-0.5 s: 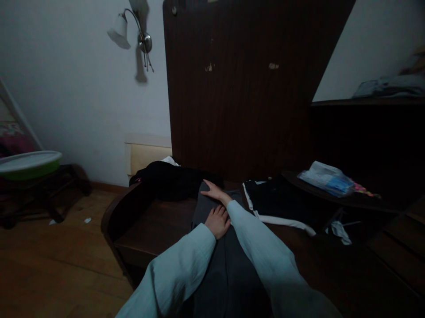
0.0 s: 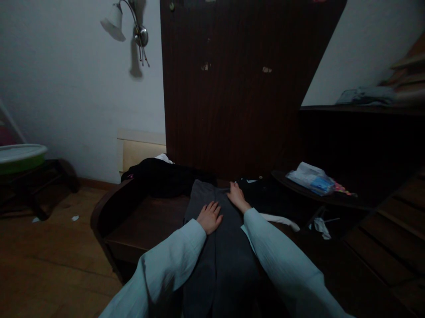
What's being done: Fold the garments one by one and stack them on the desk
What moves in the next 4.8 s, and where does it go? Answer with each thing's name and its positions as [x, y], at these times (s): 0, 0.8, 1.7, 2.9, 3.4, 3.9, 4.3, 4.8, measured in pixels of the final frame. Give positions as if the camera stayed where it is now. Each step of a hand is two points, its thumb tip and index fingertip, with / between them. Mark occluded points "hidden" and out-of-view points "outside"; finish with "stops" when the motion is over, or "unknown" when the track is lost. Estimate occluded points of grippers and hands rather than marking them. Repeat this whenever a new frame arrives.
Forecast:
gray hoodie with black lettering: [219, 246] [217, 247] [215, 242] [217, 231] stops
left hand: [222, 216]/[221, 208] [225, 215]/[223, 203] [200, 189]/[202, 191] [187, 263]/[184, 261] [182, 266]/[182, 266] [182, 267]/[179, 268] [178, 265]/[179, 266] [177, 263]/[173, 256]
right hand: [228, 194]/[227, 185] [226, 223]/[227, 212] [229, 192]/[227, 192] [234, 270]/[237, 259] outside/[229, 293] [223, 272]/[227, 262] [213, 239]/[216, 245] [213, 244]/[209, 244]

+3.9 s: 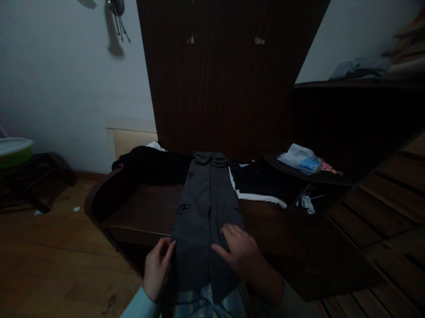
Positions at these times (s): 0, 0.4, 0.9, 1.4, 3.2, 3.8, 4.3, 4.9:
left hand: [176, 243]/[174, 244] [173, 242]/[174, 243] [172, 240]/[168, 235] [170, 240]/[168, 241] unknown
right hand: [213, 245]/[218, 237] [205, 219]/[208, 223] [203, 223]/[200, 223] [199, 225]/[197, 226] [206, 187]/[207, 186] [210, 178]/[211, 177] [211, 178]/[211, 177] [216, 175]/[213, 176]

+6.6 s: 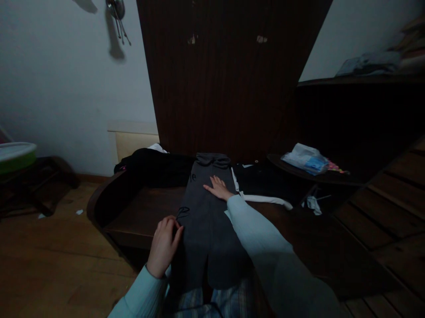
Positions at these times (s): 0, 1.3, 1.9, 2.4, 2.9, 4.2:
left hand: [182, 227]/[181, 229] [214, 222]/[219, 218] [172, 261]/[171, 253] [185, 280]/[184, 267] [205, 257]/[206, 259] [211, 255]/[216, 232]
right hand: [204, 186]/[211, 178] [246, 226]/[242, 223] [258, 277]/[255, 269] [241, 284]/[244, 271] [217, 233]/[220, 242] [217, 231]/[213, 224]

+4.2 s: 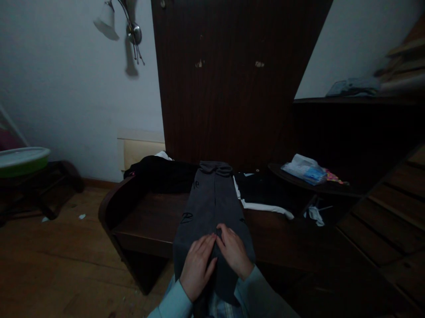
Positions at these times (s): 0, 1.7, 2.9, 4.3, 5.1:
gray hoodie with black lettering: [214, 223] [218, 209] [216, 204] stops
left hand: [212, 259]/[218, 238] [192, 196]/[200, 206] [183, 226]/[179, 210] [207, 198]/[208, 198] [215, 196]/[216, 198]

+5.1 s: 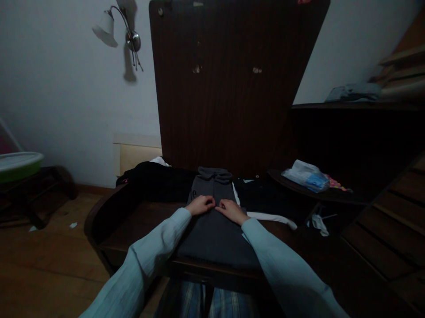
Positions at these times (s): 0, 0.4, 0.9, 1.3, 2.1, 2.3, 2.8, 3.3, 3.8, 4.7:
left hand: [214, 205]/[215, 207] [213, 205]/[211, 202] [210, 203]/[209, 199] [209, 202]/[207, 205] [210, 205]/[208, 207] [211, 204]/[209, 208] [209, 202]/[203, 202] [199, 207]/[195, 205] [193, 204]/[195, 198] [211, 204]/[213, 204]
right hand: [216, 207]/[220, 209] [215, 206]/[220, 209] [215, 206]/[218, 209] [219, 208]/[219, 208] [219, 209]/[218, 208] [219, 208]/[217, 208] [218, 206]/[215, 202] [207, 210]/[211, 205] [218, 200]/[215, 196] [220, 208]/[220, 206]

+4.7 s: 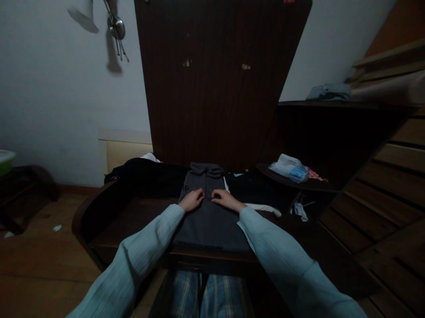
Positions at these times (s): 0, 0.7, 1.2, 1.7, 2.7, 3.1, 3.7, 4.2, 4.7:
gray hoodie with black lettering: [207, 207] [208, 205] [206, 210] [210, 251] [211, 208] [212, 200] [209, 202] stops
left hand: [203, 198]/[205, 198] [198, 202]/[201, 197] [174, 259]/[181, 235] [164, 313]/[170, 309] [191, 185]/[189, 184] [191, 187]/[190, 180] [180, 215]/[180, 205] [181, 207]/[177, 204] [182, 209]/[182, 211]
right hand: [212, 201]/[212, 199] [216, 211]/[212, 203] [235, 270]/[229, 238] unknown

